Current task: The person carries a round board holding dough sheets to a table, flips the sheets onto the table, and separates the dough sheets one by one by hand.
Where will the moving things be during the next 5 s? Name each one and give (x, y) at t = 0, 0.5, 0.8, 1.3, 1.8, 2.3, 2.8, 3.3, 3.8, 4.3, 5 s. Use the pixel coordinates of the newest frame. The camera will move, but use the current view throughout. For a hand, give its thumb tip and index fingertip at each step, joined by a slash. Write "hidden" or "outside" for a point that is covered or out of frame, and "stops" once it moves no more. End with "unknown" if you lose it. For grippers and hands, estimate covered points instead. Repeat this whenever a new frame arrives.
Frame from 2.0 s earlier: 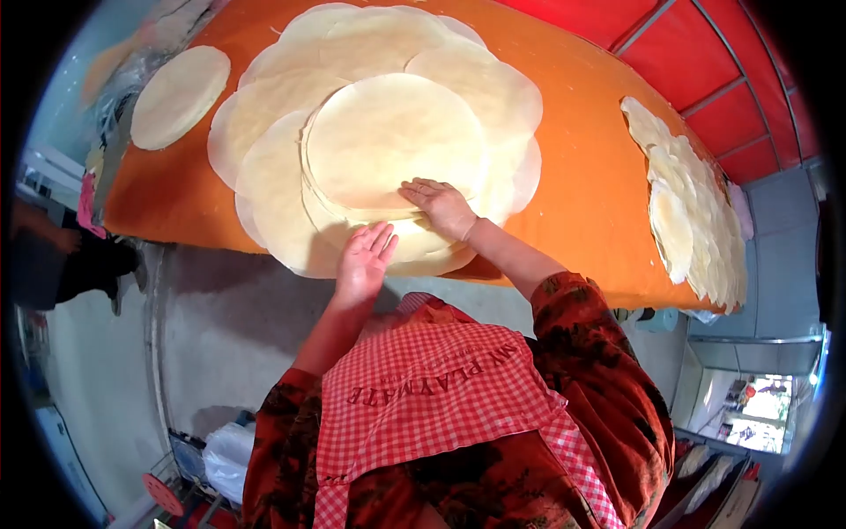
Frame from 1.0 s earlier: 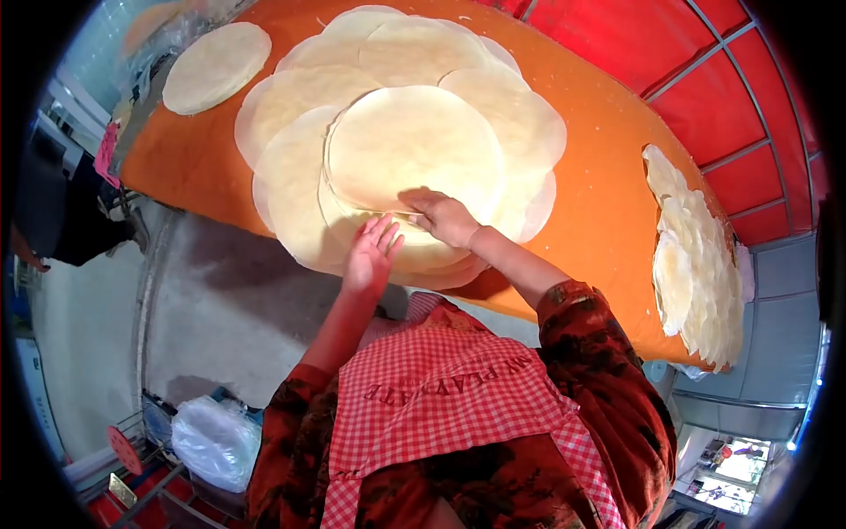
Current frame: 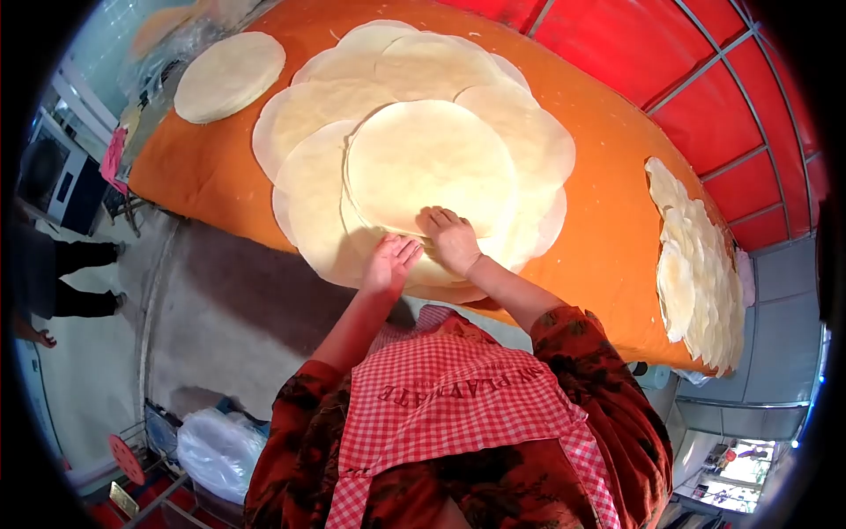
left hand: (393, 238)/(398, 234) (390, 237)/(394, 228) (382, 249)/(379, 241) (385, 240)/(381, 234) (377, 243)/(373, 235) (378, 248)/(371, 239) (375, 236)/(370, 229) (386, 219)/(390, 215) (382, 217)/(392, 209) (387, 226)/(388, 211) (391, 234)/(384, 219)
right hand: (433, 237)/(425, 216) (433, 220)/(432, 198) (448, 211)/(439, 199) (448, 244)/(440, 219) (466, 204)/(449, 189) (448, 236)/(438, 218) (455, 226)/(441, 210) (454, 222)/(444, 205) (452, 225)/(440, 208) (452, 227)/(439, 210) (454, 234)/(440, 216)

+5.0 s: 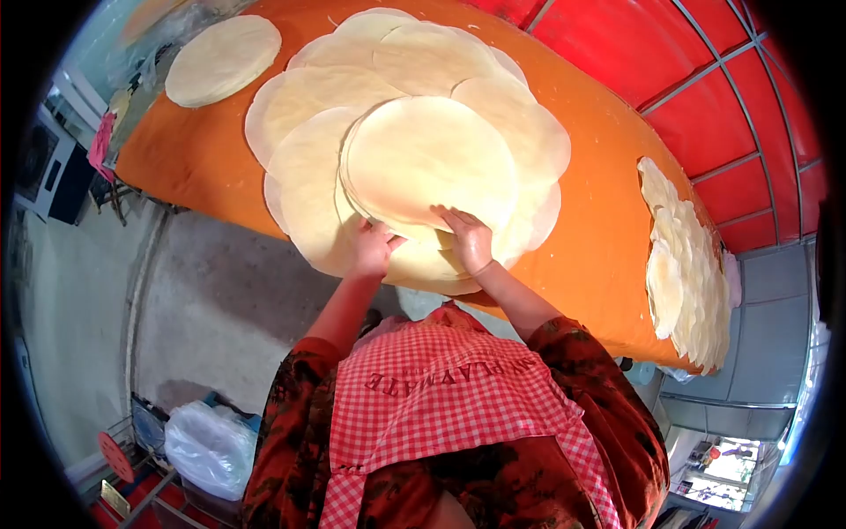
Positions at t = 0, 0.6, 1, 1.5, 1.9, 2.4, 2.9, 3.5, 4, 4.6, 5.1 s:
stack of round dough sheets: (431, 164) (428, 164) (429, 164) (430, 164) (438, 139) (432, 163) (432, 163) (434, 161) (429, 169) (431, 171) (424, 172)
right hand: (450, 227)/(438, 208) (440, 236)/(433, 211) (423, 241)/(432, 204) (427, 234)/(422, 201) (467, 179)/(447, 160) (445, 240)/(437, 209) (448, 244)/(437, 208) (445, 225)/(434, 202) (438, 238)/(427, 216) (508, 148)/(517, 143) (482, 153)/(502, 146)

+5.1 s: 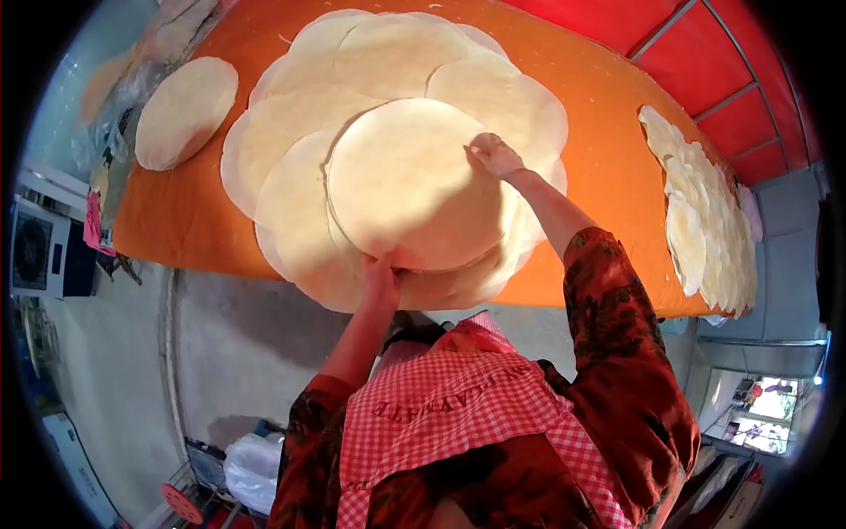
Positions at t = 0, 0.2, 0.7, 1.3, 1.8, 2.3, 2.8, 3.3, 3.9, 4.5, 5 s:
stack of round dough sheets: (415, 184) (411, 183) (413, 169) (426, 196) (467, 202) (613, 239) (601, 237) (627, 227) (617, 233) (637, 229) (627, 229)
left hand: (393, 249)/(387, 237) (397, 249)/(391, 238) (407, 234)/(398, 217) (360, 233)/(359, 222) (383, 226)/(369, 204) (566, 230)/(560, 212) (548, 225)/(544, 226) (596, 212)/(596, 217) (585, 238)/(580, 228) (613, 233)/(611, 229) (591, 231)/(583, 221)
right hand: (473, 147)/(492, 133) (464, 148)/(491, 126) (350, 177)/(356, 166) (508, 172)/(502, 172) (530, 190)/(529, 179) (653, 258)/(648, 250) (642, 226)/(637, 229) (651, 251)/(647, 246) (654, 223)/(645, 227) (651, 262)/(648, 255) (657, 242)/(650, 237)

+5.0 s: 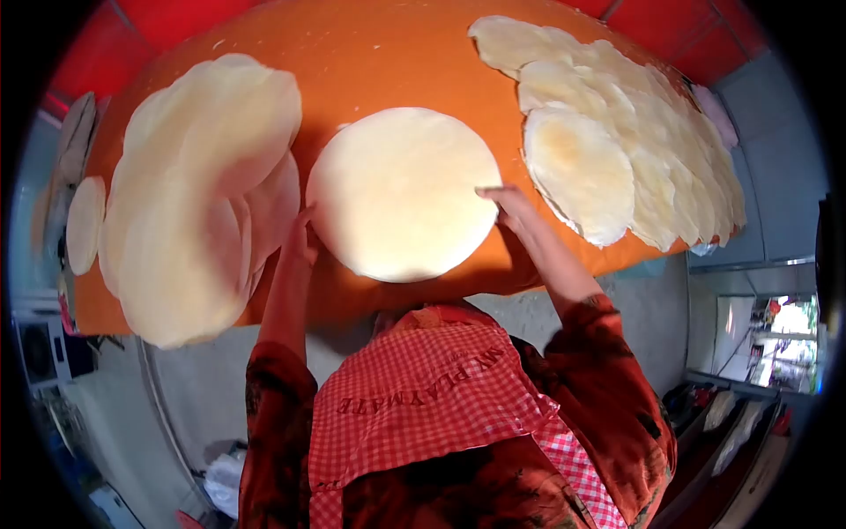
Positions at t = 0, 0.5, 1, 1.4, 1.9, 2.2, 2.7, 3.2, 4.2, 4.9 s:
left hand: (324, 223)/(326, 210) (327, 225)/(330, 222) (331, 218)/(337, 210) (345, 231)/(343, 221) (345, 227)/(343, 213) (346, 217)/(344, 199) (346, 216)/(344, 198) (346, 218)/(343, 198) (337, 213)/(334, 213) (345, 215)/(336, 210)
right hand: (479, 190)/(476, 185) (471, 175)/(477, 184) (477, 198)/(477, 194) (499, 163)/(488, 164) (484, 167)/(487, 174) (492, 186)/(497, 191) (472, 233)/(467, 231) (503, 160)/(492, 161) (518, 173)/(501, 187) (478, 162)/(502, 165)

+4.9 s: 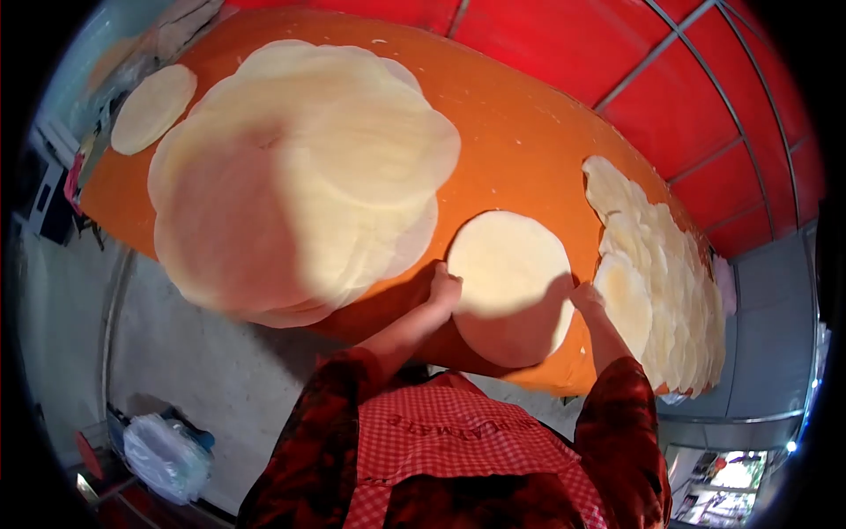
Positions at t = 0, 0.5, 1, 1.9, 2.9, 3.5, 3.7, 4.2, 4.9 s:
thin bunch of round dough sheets: (381, 145) (381, 145) (387, 144) (273, 229) (228, 208) (216, 212) (225, 204) (288, 127) (292, 226)
left hand: (461, 278)/(450, 270) (323, 262)/(312, 253) (218, 280)/(204, 272) (211, 277)/(213, 275) (159, 249)/(159, 250) (153, 239)/(153, 236) (142, 231)/(146, 230) (194, 249)/(199, 249) (200, 243)/(212, 248)
right hand: (568, 282)/(579, 290) (355, 200)/(357, 174) (345, 184)/(339, 167) (227, 288)/(227, 267) (187, 265)/(186, 257) (165, 268)/(165, 248) (171, 261)/(174, 247) (212, 204)/(209, 187) (229, 283)/(234, 264)

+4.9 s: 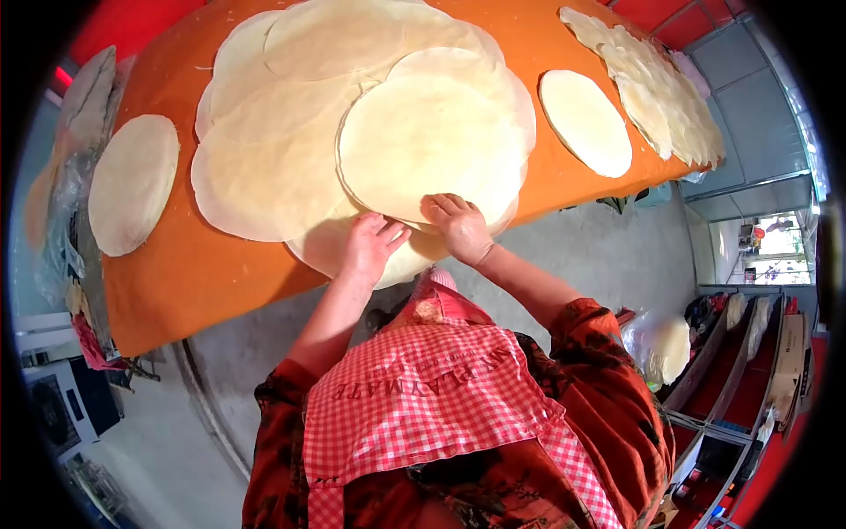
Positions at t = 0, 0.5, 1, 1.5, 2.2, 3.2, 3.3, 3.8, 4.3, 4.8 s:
thin bunch of round dough sheets: (431, 149) (420, 114) (470, 90) (471, 91) (464, 105) outside (329, 22) (324, 23) (287, 14) (272, 74)
left hand: (375, 213)/(386, 211) (383, 188)/(392, 185) (408, 158)/(404, 155) (419, 153)/(410, 149) (431, 154)/(427, 155) (303, 79)/(309, 81) (302, 78)/(308, 79) (299, 72)/(307, 69) (259, 145)/(251, 147) (252, 140)/(252, 139)
right hand: (438, 224)/(433, 203) (486, 112)/(481, 108) (491, 146)/(481, 137) (482, 144)/(478, 141) (467, 166)/(463, 147) outside (350, 49)/(346, 45) (343, 68)/(336, 47) (309, 35)/(301, 33) (285, 124)/(280, 112)

